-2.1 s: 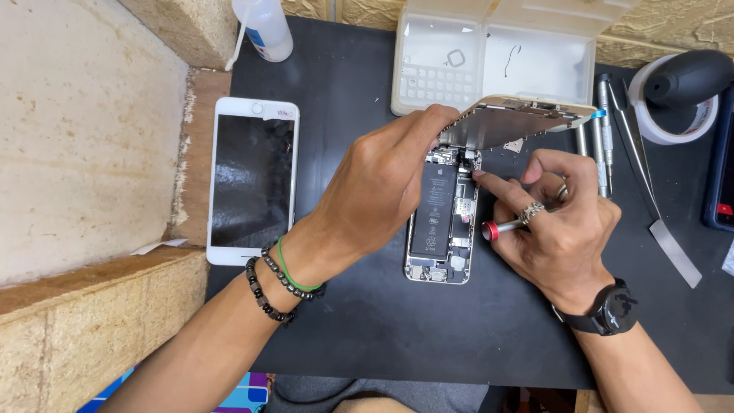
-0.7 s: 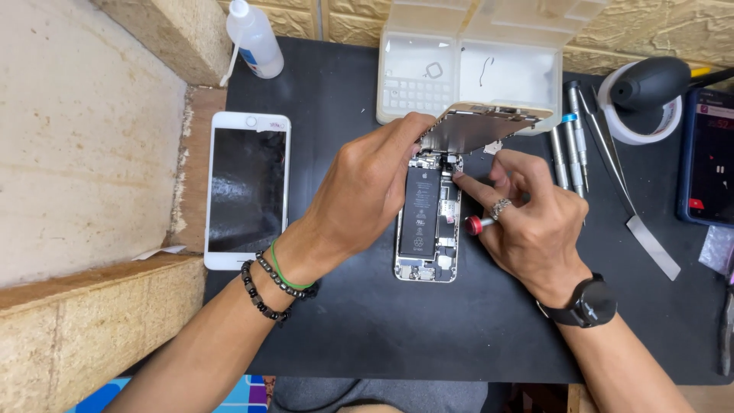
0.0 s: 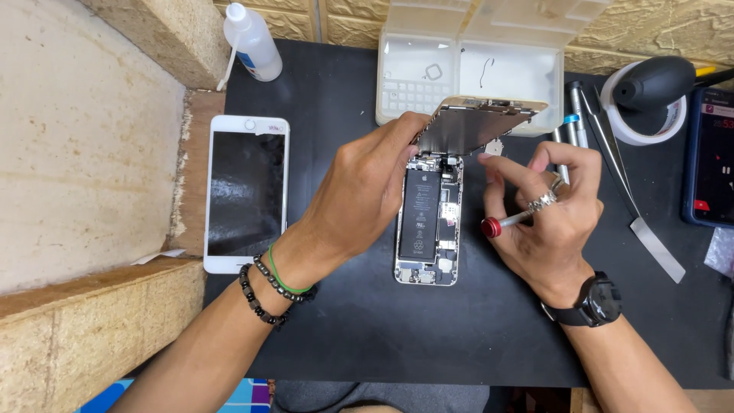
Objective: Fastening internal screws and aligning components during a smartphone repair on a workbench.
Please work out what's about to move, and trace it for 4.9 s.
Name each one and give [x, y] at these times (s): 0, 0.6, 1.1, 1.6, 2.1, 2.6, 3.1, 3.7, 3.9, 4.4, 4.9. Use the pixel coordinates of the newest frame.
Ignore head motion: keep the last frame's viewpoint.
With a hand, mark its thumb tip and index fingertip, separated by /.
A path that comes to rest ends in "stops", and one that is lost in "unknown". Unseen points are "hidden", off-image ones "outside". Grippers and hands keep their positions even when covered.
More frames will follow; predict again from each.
phone display panel with metal backing: [473, 123] [473, 120] [478, 129] [482, 150] [482, 148] [477, 137] stops
red-capped precision screwdriver: [525, 213] [511, 219] [497, 219] [485, 215] [485, 224] [470, 232] [479, 232] [480, 231] [486, 228] [484, 230] [491, 225]
left hand: [409, 148]/[439, 126] [411, 147]/[440, 118] [409, 147]/[438, 137] [403, 151]/[430, 156] [406, 150]/[433, 152] [408, 150]/[432, 146] [411, 149]/[436, 137] stops
right hand: [509, 167]/[490, 159] [467, 172]/[474, 168] [474, 165]/[458, 167] [480, 170]/[450, 168] [490, 181]/[450, 169] [500, 196]/[446, 178] [506, 198]/[454, 172] [499, 203]/[452, 176] [500, 198]/[454, 172] [504, 207]/[454, 173] [505, 199]/[455, 174]

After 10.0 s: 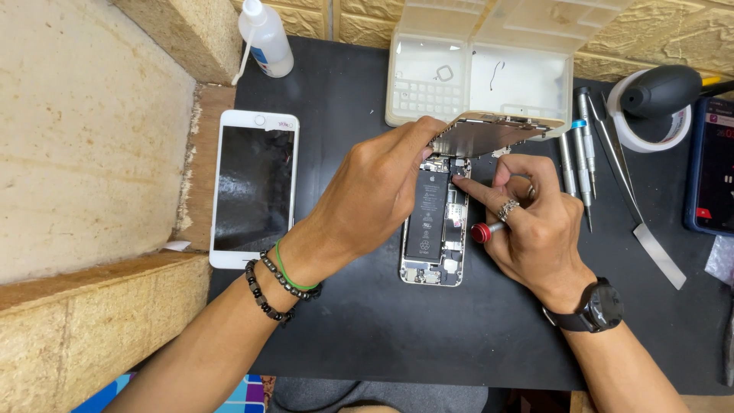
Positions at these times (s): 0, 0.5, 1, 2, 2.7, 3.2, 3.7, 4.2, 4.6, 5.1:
red-capped precision screwdriver: [502, 225] [500, 224] [494, 229] [501, 229] [505, 213] [517, 204] [494, 214] [488, 233] [486, 238] [502, 233]
left hand: [423, 149]/[447, 137] [420, 149]/[447, 137] [419, 150]/[446, 138] [424, 149]/[447, 141] [422, 147]/[446, 138] [417, 147]/[443, 141] [407, 150]/[439, 146] [409, 147]/[440, 143] [421, 144]/[445, 134] [425, 151]/[446, 140]
right hand: [509, 198]/[464, 174] [512, 200]/[464, 176] [513, 202]/[459, 178] [522, 213]/[470, 176] [471, 168]/[478, 169] [482, 165]/[482, 161] [474, 167]/[469, 173] [477, 187]/[458, 176] [467, 204]/[454, 178] [482, 187]/[472, 178]

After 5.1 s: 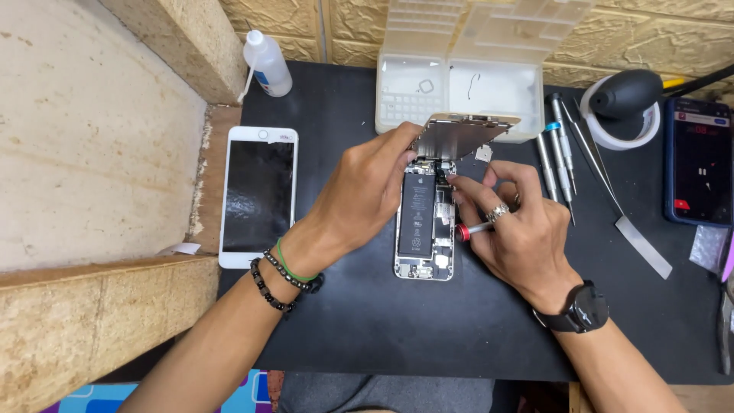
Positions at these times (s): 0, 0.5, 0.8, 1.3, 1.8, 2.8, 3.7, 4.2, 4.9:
red-capped precision screwdriver: [486, 226] [480, 222] [478, 226] [468, 233] [501, 220] [480, 224] [482, 224] [481, 225] [473, 231]
right hand: [466, 184]/[455, 176] [487, 190]/[451, 180] [495, 199]/[447, 180] [481, 194]/[441, 180] [501, 191]/[474, 174] [490, 200]/[444, 173] [486, 195]/[447, 174] [486, 190]/[449, 175] [488, 209]/[445, 175]

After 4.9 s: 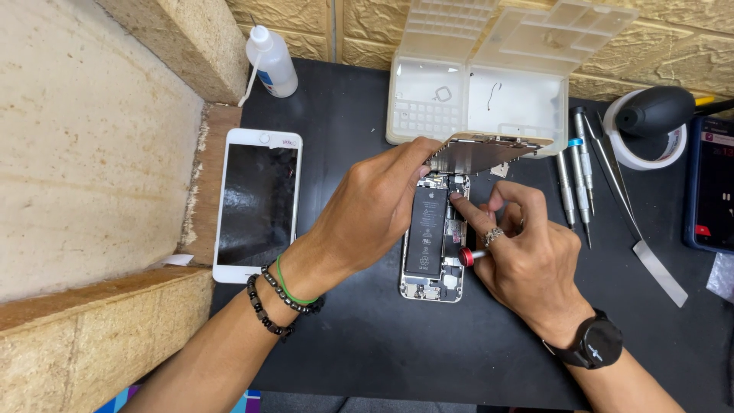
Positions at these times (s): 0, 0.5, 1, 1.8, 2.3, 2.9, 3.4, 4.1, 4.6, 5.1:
red-capped precision screwdriver: [485, 252] [480, 255] [481, 258] [488, 254] [493, 249] [481, 253] [484, 261] [487, 258] [488, 258] [500, 258]
right hand: [501, 229]/[458, 191] [500, 230]/[453, 199] [485, 215]/[456, 205] [480, 227]/[455, 200] [512, 219]/[463, 191] [491, 232]/[454, 197] [473, 236]/[454, 198] [476, 232]/[454, 200] [484, 232]/[455, 198] [515, 225]/[466, 195]

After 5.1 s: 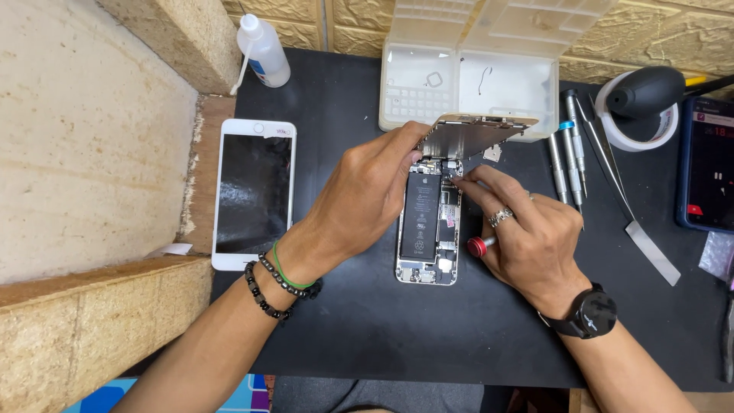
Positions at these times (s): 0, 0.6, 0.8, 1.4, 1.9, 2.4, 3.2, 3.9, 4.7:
phone display panel with metal backing: [471, 135] [472, 136] [472, 133] [470, 129] [469, 123] [476, 134] [476, 127] [471, 105] [474, 104]
red-capped precision screwdriver: [493, 241] [481, 239] [481, 242] [481, 240] [481, 240] [481, 241] [482, 239] [545, 217] [569, 201]
left hand: [416, 152]/[437, 142] [413, 153]/[434, 142] [414, 152]/[433, 142] [411, 153]/[435, 136] [410, 151]/[431, 134] [411, 151]/[437, 138] [411, 150]/[432, 139] [407, 145]/[428, 117] [405, 142]/[429, 118]
right hand: [508, 208]/[459, 180] [491, 221]/[448, 181] [482, 220]/[447, 182] [500, 225]/[446, 184] [500, 230]/[446, 183] [499, 227]/[445, 182] [493, 213]/[448, 184] [511, 186]/[545, 161] [536, 200]/[577, 162]

